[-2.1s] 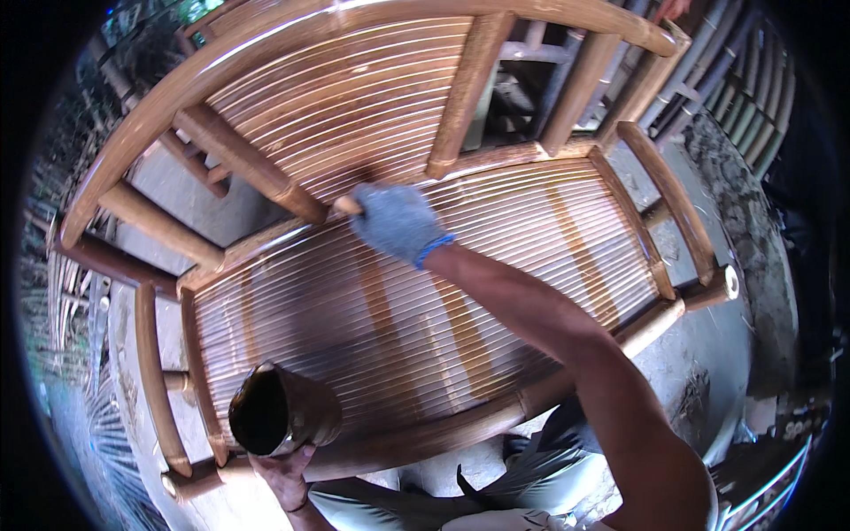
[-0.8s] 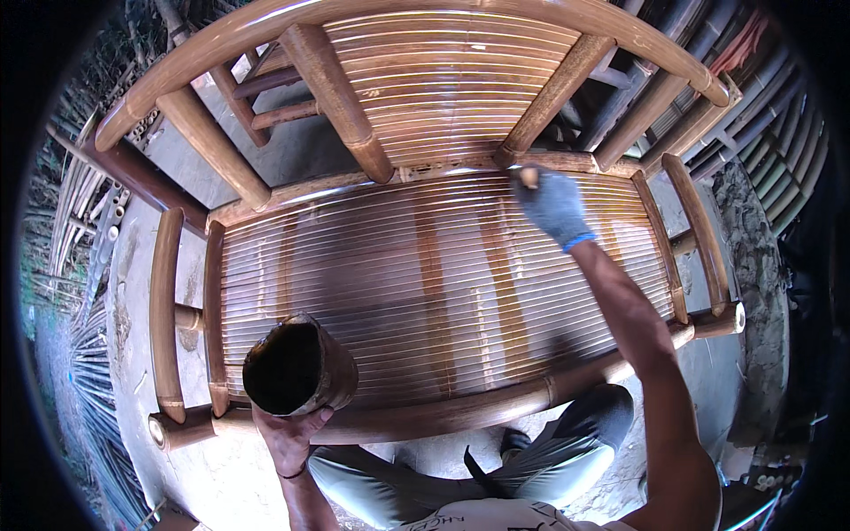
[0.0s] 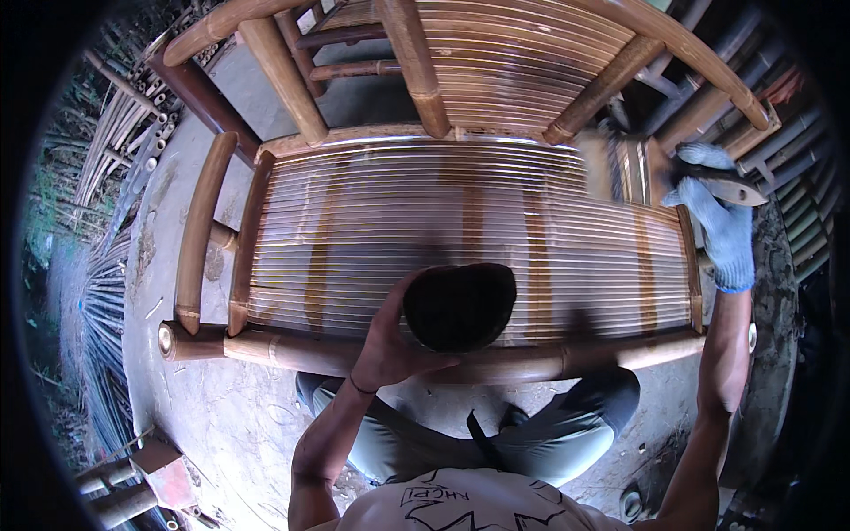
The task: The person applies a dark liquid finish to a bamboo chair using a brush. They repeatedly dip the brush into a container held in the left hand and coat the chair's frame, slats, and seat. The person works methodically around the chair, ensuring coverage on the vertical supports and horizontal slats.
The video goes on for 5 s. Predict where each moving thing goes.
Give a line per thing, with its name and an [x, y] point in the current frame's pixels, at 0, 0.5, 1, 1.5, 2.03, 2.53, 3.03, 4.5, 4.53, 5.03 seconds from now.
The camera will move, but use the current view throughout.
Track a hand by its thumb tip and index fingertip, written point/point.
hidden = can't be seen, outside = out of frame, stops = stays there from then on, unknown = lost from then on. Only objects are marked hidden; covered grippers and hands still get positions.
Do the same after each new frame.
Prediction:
metal varnish can: [460, 307] [510, 342] [516, 385] [427, 337] [268, 229] [221, 258] [251, 262] [339, 271] [342, 274] [585, 198]
wooden-handled paintbrush: [660, 174] [544, 344] [658, 314] [728, 292] [677, 210] [447, 211] [658, 243] [687, 253] [685, 247] [703, 218]
left hand: [456, 359]/[428, 273] [525, 384]/[516, 287] [541, 439]/[478, 318] [488, 524]/[342, 231] [276, 293]/[245, 233] [219, 320]/[195, 260] [241, 319]/[233, 287] [341, 333]/[297, 264] [347, 333]/[304, 267] [561, 175]/[536, 171]
right hand: [677, 185]/[679, 153] [600, 357]/[591, 334] [712, 291]/[693, 261] [745, 283]/[729, 270] [677, 215]/[679, 209] [423, 227]/[433, 199] [659, 234]/[656, 243] [679, 244]/[679, 247] [685, 239]/[685, 242] [708, 219]/[701, 216]

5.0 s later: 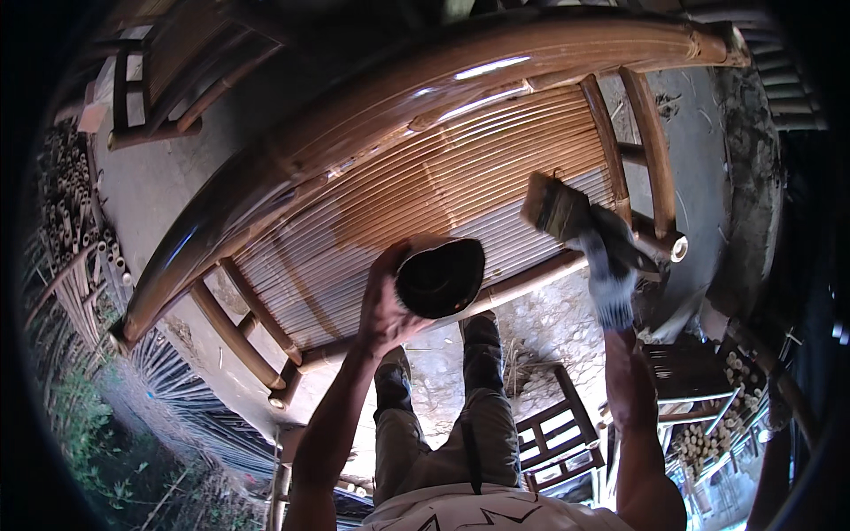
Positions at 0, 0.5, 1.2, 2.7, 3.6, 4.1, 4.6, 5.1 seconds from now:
metal varnish can: [440, 275] [482, 291] [401, 289] [310, 308] [316, 322] [307, 310] [290, 326] [413, 304]
wooden-handled paintbrush: [579, 222] [508, 310] [603, 203] [536, 233] [572, 225] [576, 219] [422, 296] [560, 302]
left hand: [411, 293]/[401, 247] [482, 324]/[477, 245] [391, 318]/[375, 254] [332, 342]/[285, 307] [341, 355]/[290, 318] [334, 343]/[278, 309] [319, 360]/[264, 321] [404, 341]/[379, 271]
right hand: [580, 230]/[581, 212] [517, 314]/[488, 298] [613, 206]/[612, 201] [529, 251]/[532, 240] [577, 223]/[575, 220] [569, 239]/[570, 228] [430, 313]/[428, 306] [579, 331]/[576, 308]

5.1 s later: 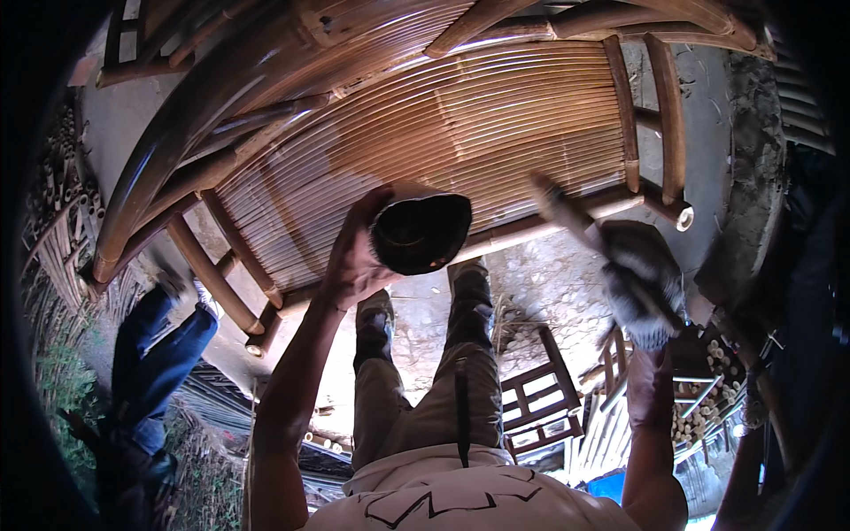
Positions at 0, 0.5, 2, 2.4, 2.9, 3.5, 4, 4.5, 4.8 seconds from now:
metal varnish can: [420, 230] [498, 240] [381, 219] [337, 239] [267, 306] [354, 349] [333, 347] [212, 345] [213, 346]
wooden-handled paintbrush: [591, 236] [514, 276] [630, 161] [559, 202] [370, 265] [352, 399] [405, 334] [306, 139] [232, 196]
left hand: [407, 270]/[384, 192] [495, 275]/[497, 199] [371, 241]/[361, 211] [352, 277]/[314, 232] [287, 349]/[246, 281] [362, 382]/[335, 313] [343, 369]/[300, 324] [226, 366]/[198, 335] [233, 365]/[199, 360]
right hand: [608, 271]/[608, 245] [512, 270]/[495, 247] [630, 174]/[631, 168] [556, 226]/[561, 216] [382, 282]/[379, 277] [363, 405]/[336, 397] [439, 335]/[434, 309] [307, 156]/[303, 143] [226, 198]/[228, 192]

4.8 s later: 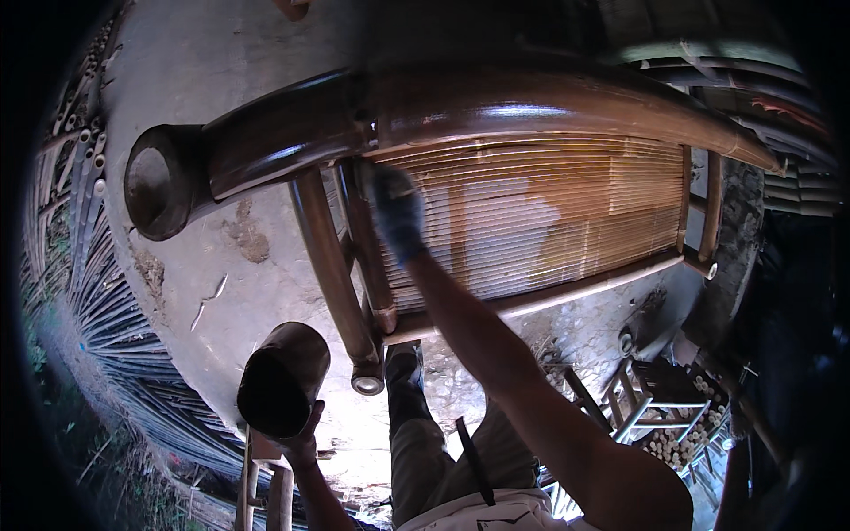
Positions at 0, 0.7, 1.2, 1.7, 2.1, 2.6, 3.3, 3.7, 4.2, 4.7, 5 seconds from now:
metal varnish can: [283, 380] [275, 374] [281, 379] [279, 380] [268, 372] [261, 366] [326, 356] [489, 331] [534, 343] [443, 362] [322, 370]
wooden-handled paintbrush: [381, 181] [409, 203] [538, 208] [381, 240] [425, 251] [524, 222] [454, 281] [563, 384] [546, 374] [593, 265] [441, 272]
left hand: [317, 407]/[256, 398] [309, 401]/[252, 389] [315, 404]/[257, 392] [313, 406]/[253, 392] [300, 395]/[258, 381] [289, 388]/[250, 375] [361, 383]/[298, 343] [476, 368]/[452, 296] [524, 376]/[517, 319] [442, 387]/[401, 335] [355, 396]/[290, 361]
right hand: [373, 180]/[373, 173] [397, 227]/[398, 217] [547, 211]/[543, 205] [375, 262]/[377, 249] [434, 259]/[431, 254] [507, 248]/[513, 234] [463, 290]/[463, 279] [585, 403]/[579, 401] [554, 386]/[555, 372] [611, 275]/[605, 262] [437, 297]/[438, 283]

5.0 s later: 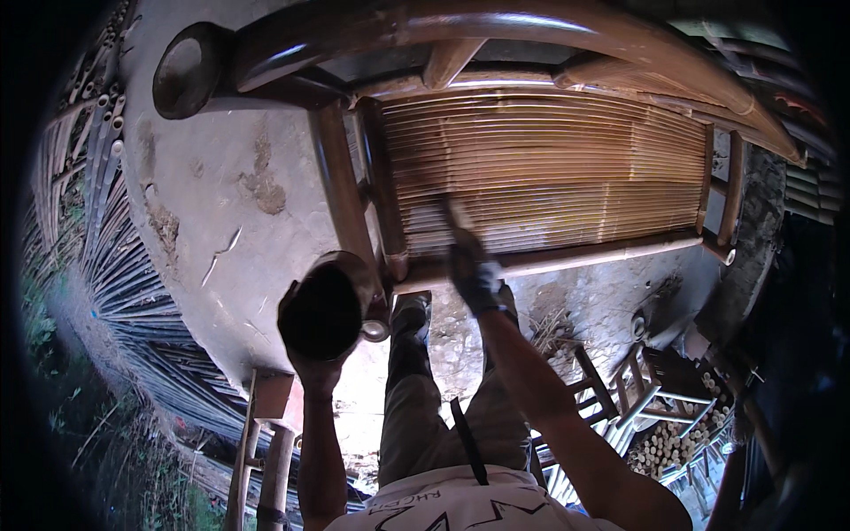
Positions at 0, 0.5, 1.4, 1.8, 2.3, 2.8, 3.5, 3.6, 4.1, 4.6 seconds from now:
metal varnish can: [327, 305] [297, 310] [288, 318] [293, 313] [312, 302] [302, 309] [310, 311] [331, 307] [468, 282] [582, 279]
wooden-handled paintbrush: [458, 222] [510, 229] [423, 265] [448, 269] [605, 208] [612, 224] [491, 262] [554, 254] [589, 251] [705, 264]
left hand: [358, 336]/[294, 294] [329, 343]/[269, 323] [321, 345]/[272, 328] [328, 343]/[268, 323] [338, 338]/[297, 310] [335, 343]/[280, 316] [343, 345]/[291, 315] [362, 344]/[305, 310] [480, 326]/[444, 289] [598, 282]/[554, 242]
right hand: [452, 247]/[455, 233] [520, 240]/[517, 235] [436, 274]/[433, 264] [455, 278]/[451, 270] [606, 230]/[606, 221] [610, 226]/[607, 220] [503, 275]/[495, 266] [559, 265]/[552, 253] [590, 260]/[588, 251] [710, 272]/[707, 263]

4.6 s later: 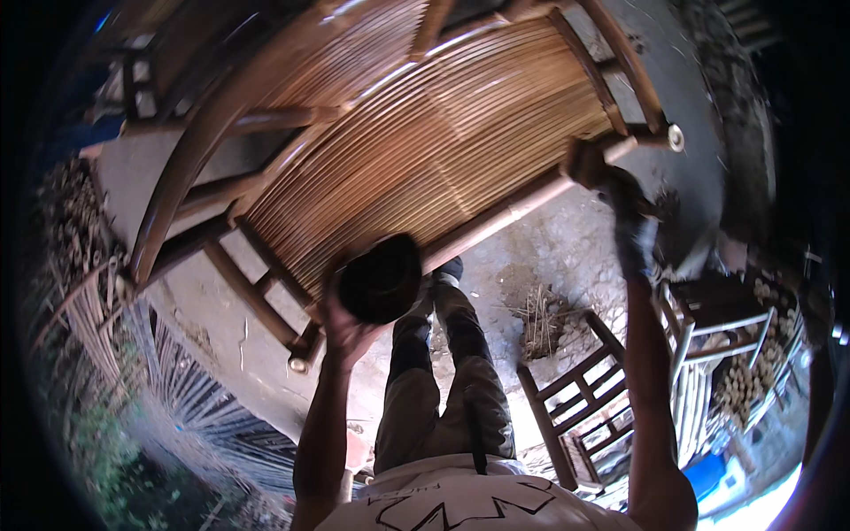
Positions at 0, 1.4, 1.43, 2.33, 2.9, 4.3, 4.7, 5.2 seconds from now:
metal varnish can: [380, 277] [407, 399] [393, 403] [313, 433] [317, 425] [306, 374] stops
wooden-handled paintbrush: [600, 177] [576, 224] [566, 225] [427, 252] [490, 217] [527, 221] [355, 326] [353, 303]
left hand: [353, 282]/[359, 253] [444, 420]/[387, 385] [428, 420]/[372, 391] [334, 446]/[308, 440] [333, 435]/[318, 431] [319, 383]/[303, 374] stops
right hand: [614, 183]/[606, 173] [583, 227]/[583, 215] [568, 228]/[569, 215] [430, 242]/[432, 242] [477, 214]/[490, 208] [535, 221]/[538, 209] [356, 333]/[352, 336] [363, 294]/[356, 288]

